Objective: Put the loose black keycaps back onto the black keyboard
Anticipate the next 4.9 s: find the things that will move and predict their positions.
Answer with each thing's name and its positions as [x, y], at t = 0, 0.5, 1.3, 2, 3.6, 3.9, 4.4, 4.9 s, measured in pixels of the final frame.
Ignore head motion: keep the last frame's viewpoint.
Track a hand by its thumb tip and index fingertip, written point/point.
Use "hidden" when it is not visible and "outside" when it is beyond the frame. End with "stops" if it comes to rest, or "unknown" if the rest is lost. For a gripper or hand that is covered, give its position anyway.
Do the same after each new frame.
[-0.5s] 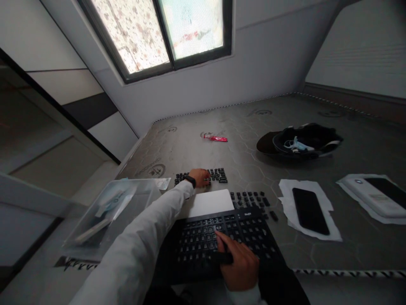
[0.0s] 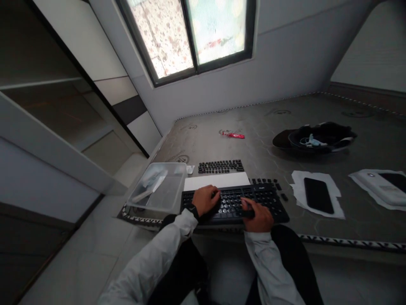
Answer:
black pen-shaped tool: [247, 213] [282, 227] [240, 209] [233, 210] hidden [248, 214] [234, 210] [230, 207]
left hand: [219, 193]/[219, 193] [233, 219]/[230, 208] [234, 221]/[230, 210] [231, 217]/[230, 209] [229, 213]/[229, 210] [230, 216]/[230, 210] stops
right hand: [244, 202]/[243, 199] [273, 214]/[262, 216] [246, 187]/[246, 206] [234, 186]/[238, 200] unknown

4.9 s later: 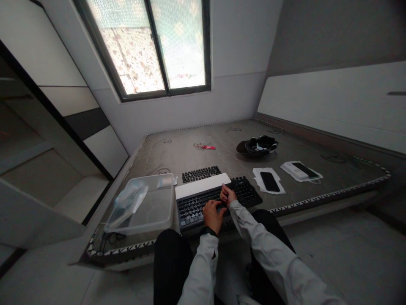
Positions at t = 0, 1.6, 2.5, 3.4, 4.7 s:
black pen-shaped tool: [224, 199] hidden hidden [244, 198] [231, 204]
left hand: [225, 209]/[222, 204] [220, 208]/[221, 205] stops

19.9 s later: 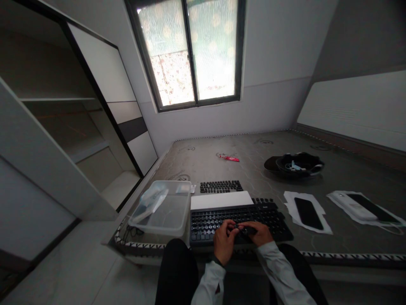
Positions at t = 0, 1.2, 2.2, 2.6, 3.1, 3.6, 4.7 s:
right hand: [245, 230]/[239, 227] [246, 229]/[239, 227] [246, 229]/[239, 225] [247, 230]/[238, 224] [245, 229]/[239, 225] [244, 228]/[238, 224] [239, 223]/[236, 222]

